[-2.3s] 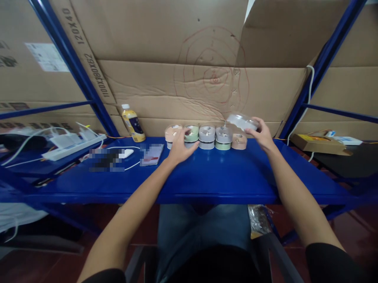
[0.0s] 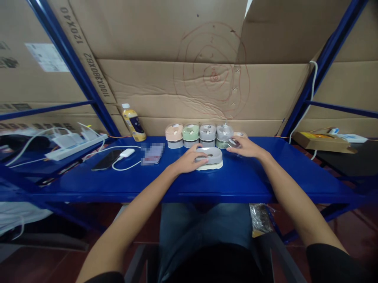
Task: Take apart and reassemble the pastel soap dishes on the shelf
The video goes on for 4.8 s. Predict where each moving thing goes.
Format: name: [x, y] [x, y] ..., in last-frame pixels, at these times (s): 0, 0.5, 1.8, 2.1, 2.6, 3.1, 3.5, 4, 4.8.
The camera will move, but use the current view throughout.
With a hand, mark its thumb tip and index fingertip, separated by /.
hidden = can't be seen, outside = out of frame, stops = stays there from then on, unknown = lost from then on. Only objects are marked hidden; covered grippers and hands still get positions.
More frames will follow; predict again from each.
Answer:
gray soap dish: [210, 156] [210, 160] [266, 145] [256, 139] stops
peach soap dish: [240, 136] [240, 136] [240, 136] [240, 136] [237, 140] [241, 153] [213, 164] [211, 150] [217, 162]
clear soap dish lid: [229, 141] [213, 155] [267, 143] [256, 136] stops
clear soap dish lid: [240, 134] [240, 134] [240, 134] [240, 134] [238, 137] [241, 150] [215, 153] [229, 141] [227, 145]
left hand: [208, 161]/[208, 158] [211, 170]/[207, 145] [211, 168]/[208, 150] [210, 168]/[208, 151] [210, 169]/[208, 152] [211, 167]/[208, 150] [211, 176]/[212, 146] [205, 156]/[208, 154] [212, 171]/[213, 154]
right hand: [225, 150]/[227, 141] [216, 165]/[212, 146] [262, 135]/[271, 138] [255, 135]/[262, 135] [238, 143]/[239, 135] [232, 153]/[241, 143] [219, 167]/[209, 143] [225, 150]/[226, 135] [225, 156]/[222, 136]

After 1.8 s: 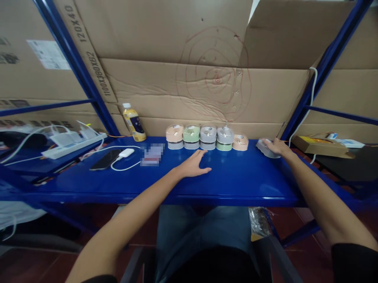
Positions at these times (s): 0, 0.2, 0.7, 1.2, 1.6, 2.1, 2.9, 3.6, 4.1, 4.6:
gray soap dish: [268, 149] [257, 142] stops
peach soap dish: [240, 142] [240, 142] [239, 142] [243, 156] [218, 166] [214, 152] [220, 164] [217, 162] [234, 159] [244, 150]
clear soap dish lid: [268, 146] [257, 139] stops
clear soap dish lid: [240, 139] [240, 139] [239, 140] [242, 153] [217, 155] [231, 143] [229, 147] [216, 159] [233, 157] [244, 148]
left hand: [211, 170]/[209, 152] [211, 170]/[209, 153] [211, 170]/[209, 154] [212, 169]/[209, 151] [211, 178]/[213, 148] [206, 157]/[209, 156] [213, 173]/[214, 155] [214, 173]/[209, 147] [210, 170]/[206, 149] [209, 170]/[206, 152]
right hand: [263, 138]/[271, 141] [256, 138]/[262, 138] [238, 145]/[239, 137] [232, 155]/[241, 146] [220, 169]/[211, 145] [226, 152]/[227, 137] [226, 158]/[223, 138] [219, 172]/[205, 152] [230, 170]/[233, 149] [250, 159]/[249, 148]

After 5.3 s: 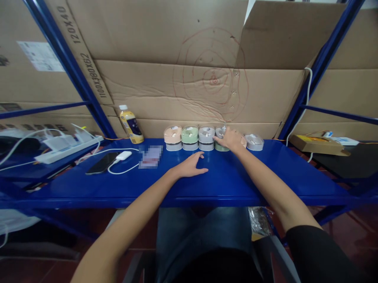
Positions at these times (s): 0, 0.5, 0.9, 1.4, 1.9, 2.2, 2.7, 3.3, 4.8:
gray soap dish: [222, 134] [231, 126] [212, 162] [210, 162] [201, 145] [208, 153] [212, 161] [211, 162] [255, 134]
clear soap dish lid: [222, 131] [232, 124] [212, 160] [221, 148] [230, 142] [229, 141] [215, 155] [211, 160] [255, 131]
left hand: [208, 170]/[205, 155] [209, 166]/[204, 149] [205, 174]/[206, 150] [205, 173]/[208, 151] [195, 152]/[195, 150] [202, 161]/[203, 157] [207, 173]/[205, 149] [209, 175]/[207, 150] [212, 144]/[213, 132]
right hand: [215, 136]/[228, 130] [230, 130]/[235, 124] [220, 171]/[209, 153] [218, 160]/[216, 143] [227, 145]/[227, 138] [228, 143]/[227, 139] [216, 166]/[212, 146] [214, 173]/[207, 152] [248, 129]/[251, 128]

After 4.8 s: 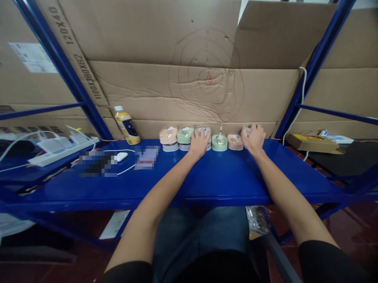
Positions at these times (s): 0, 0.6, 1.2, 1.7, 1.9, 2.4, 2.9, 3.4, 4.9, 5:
gray soap dish: [203, 134] [210, 163] [207, 163] [189, 140] [198, 148] [206, 161] [205, 162] [226, 135] [235, 134] [235, 134]
gray soap dish: [208, 146] [208, 146] [208, 146] [208, 146] [208, 146] [208, 146] [208, 146] [208, 146] [203, 162] [203, 163]
clear soap dish lid: [203, 132] [210, 160] [220, 146] [231, 143] [231, 143] [210, 153] [205, 159] [226, 132] [236, 132] hidden
clear soap dish lid: hidden hidden hidden hidden hidden hidden hidden [203, 140] [203, 160] [206, 156]
left hand: [208, 144]/[209, 132] [203, 174]/[214, 160] [203, 174]/[204, 151] [187, 148]/[188, 147] [194, 158]/[196, 152] [204, 172]/[201, 150] [203, 174]/[200, 150] [198, 161]/[194, 147] [201, 174]/[202, 150] [200, 174]/[201, 149]
right hand: [244, 129]/[247, 128] [215, 174]/[205, 150] [214, 156]/[212, 144] [224, 140]/[224, 142] [227, 135]/[225, 142] [209, 164]/[207, 145] [206, 175]/[201, 151] [226, 141]/[230, 130] [203, 174]/[200, 153] [207, 165]/[205, 148]

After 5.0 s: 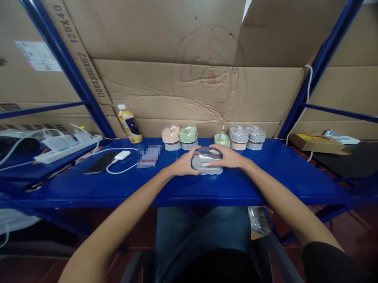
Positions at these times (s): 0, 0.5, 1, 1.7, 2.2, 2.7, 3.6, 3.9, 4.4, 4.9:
gray soap dish: [207, 162] [201, 148] [205, 158] [208, 162] [208, 164] [206, 165] [221, 132] stops
green soap dish: [188, 134] [188, 134] [188, 134] [188, 134] [188, 134] [188, 134] [190, 134] [190, 134] [207, 148] [210, 163]
clear soap dish lid: [209, 155] [229, 139] [229, 141] [208, 157] [208, 161] [206, 162] [222, 130] [220, 131] hidden hidden
clear soap dish lid: hidden hidden hidden hidden hidden hidden hidden [190, 131] [207, 145] [210, 159]
left hand: [202, 173]/[204, 148] [195, 154]/[198, 153] [202, 166]/[205, 158] [206, 173]/[201, 144] [207, 177]/[205, 148] [205, 176]/[207, 153] [194, 146]/[195, 133] [196, 142]/[197, 130] [206, 159]/[213, 145] [208, 178]/[209, 147]
right hand: [209, 165]/[207, 147] [225, 141]/[226, 136] [225, 141]/[224, 136] [209, 172]/[204, 150] [210, 177]/[203, 153] [207, 176]/[205, 153] [217, 140]/[227, 128] [210, 137]/[222, 129] [213, 145]/[215, 132] [208, 174]/[207, 153]

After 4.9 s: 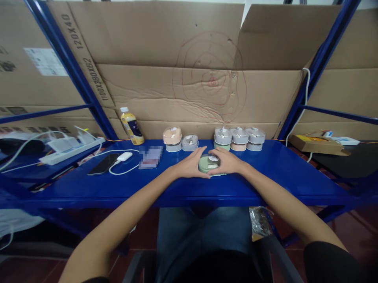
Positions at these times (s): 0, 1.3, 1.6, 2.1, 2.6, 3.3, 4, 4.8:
green soap dish: [210, 164] [213, 161] [212, 160] [210, 159] [210, 161] [208, 143] stops
gray soap dish: [190, 143] [190, 143] [190, 143] [190, 143] [190, 143] [189, 144] [211, 166] [212, 161]
clear soap dish lid: [211, 160] [232, 143] [214, 155] [210, 157] [210, 158] [208, 140] stops
clear soap dish lid: [190, 140] [190, 140] [190, 140] [190, 140] [190, 140] [189, 140] [208, 164] [226, 143]
left hand: [209, 179]/[209, 148] [210, 170]/[212, 162] [212, 172]/[206, 147] [212, 172]/[205, 145] [208, 173]/[207, 151] [209, 151]/[207, 143] [205, 182]/[209, 167] [205, 169]/[207, 162]
right hand: [208, 175]/[208, 154] [225, 140]/[225, 137] [211, 167]/[210, 147] [209, 171]/[204, 150] [210, 170]/[207, 147] [221, 145]/[222, 144] [210, 177]/[203, 151] [221, 149]/[223, 138]

